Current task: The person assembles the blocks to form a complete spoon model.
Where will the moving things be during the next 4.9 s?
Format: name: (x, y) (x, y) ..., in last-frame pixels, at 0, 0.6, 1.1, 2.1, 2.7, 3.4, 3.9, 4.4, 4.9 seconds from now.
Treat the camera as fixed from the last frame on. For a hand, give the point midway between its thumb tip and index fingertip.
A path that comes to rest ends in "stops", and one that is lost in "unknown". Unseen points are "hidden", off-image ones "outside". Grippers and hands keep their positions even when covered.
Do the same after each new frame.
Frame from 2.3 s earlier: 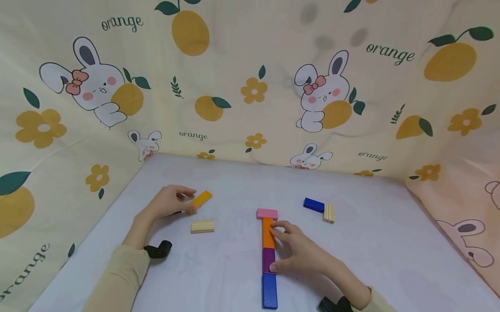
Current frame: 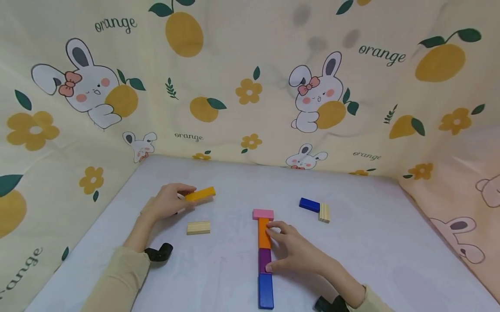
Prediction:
long yellow block: (200, 194) (255, 193) (256, 199) (263, 206) stops
left hand: (201, 196) (255, 194) (257, 197) (259, 204) (257, 203) (231, 206) (202, 224) (203, 228) (204, 229)

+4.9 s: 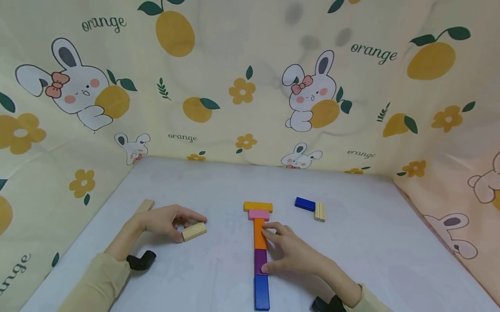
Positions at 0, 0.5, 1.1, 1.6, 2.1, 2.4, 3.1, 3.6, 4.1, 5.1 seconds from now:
plain wooden block: (195, 231) (195, 232) (196, 232) (199, 231) (212, 205) (223, 186) (241, 192) stops
left hand: (199, 231) (200, 231) (201, 231) (203, 229) (215, 204) (227, 187) (245, 192) (245, 191) (246, 192) (256, 206)

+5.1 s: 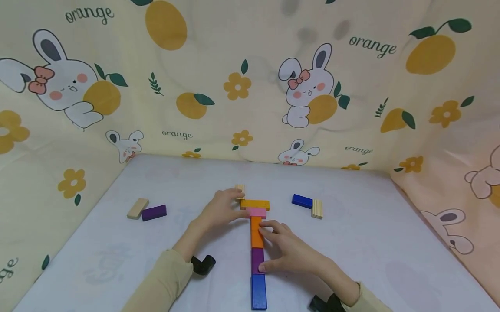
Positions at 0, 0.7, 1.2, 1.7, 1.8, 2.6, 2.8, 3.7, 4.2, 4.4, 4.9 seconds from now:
left hand: (252, 204) (255, 213) (253, 207) (250, 206) (251, 206) (261, 220) stops

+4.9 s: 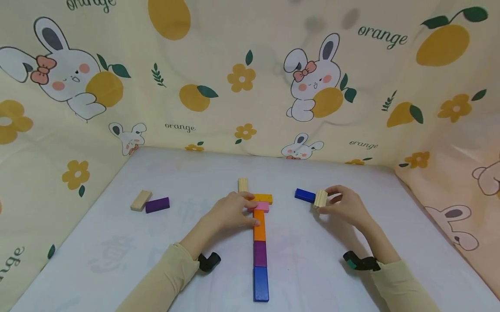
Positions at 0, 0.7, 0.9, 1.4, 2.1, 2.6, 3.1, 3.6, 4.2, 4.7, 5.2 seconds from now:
striped-grain wooden block: (320, 199) (292, 194) (277, 186) (273, 186) stops
right hand: (326, 200) (297, 197) (283, 188) (279, 187) (276, 187) (277, 187) (277, 187) (296, 186) (319, 190) (318, 196) (318, 199)

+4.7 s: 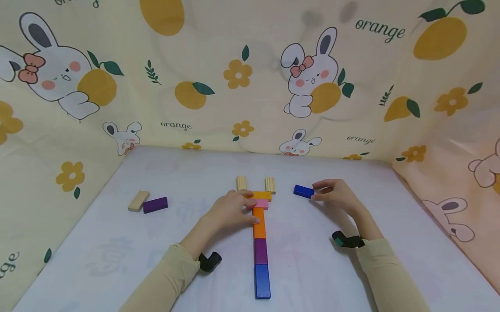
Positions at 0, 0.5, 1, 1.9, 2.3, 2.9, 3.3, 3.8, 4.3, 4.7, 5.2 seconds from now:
dark blue block: (304, 192) (304, 192) (305, 192) (304, 192) (304, 192) (304, 192) (304, 191) (303, 190) (295, 188) (270, 183) (257, 184)
right hand: (316, 192) (316, 194) (315, 194) (314, 193) (314, 194) (315, 195) (315, 195) (314, 193) (306, 191) (281, 186) (267, 185)

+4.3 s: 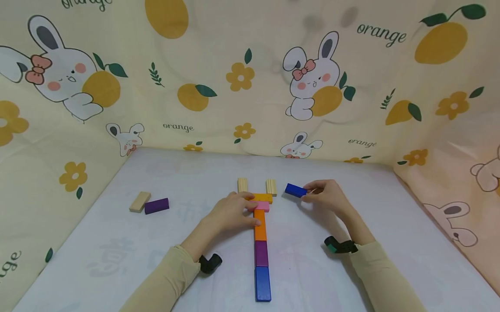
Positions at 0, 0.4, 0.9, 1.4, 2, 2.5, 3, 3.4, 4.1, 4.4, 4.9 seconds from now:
dark blue block: (296, 191) (271, 185) (258, 186) stops
right hand: (307, 194) (282, 189) (268, 187) (268, 188) (271, 185) (273, 184) (274, 185) (275, 194) (268, 222) (267, 226) (267, 228)

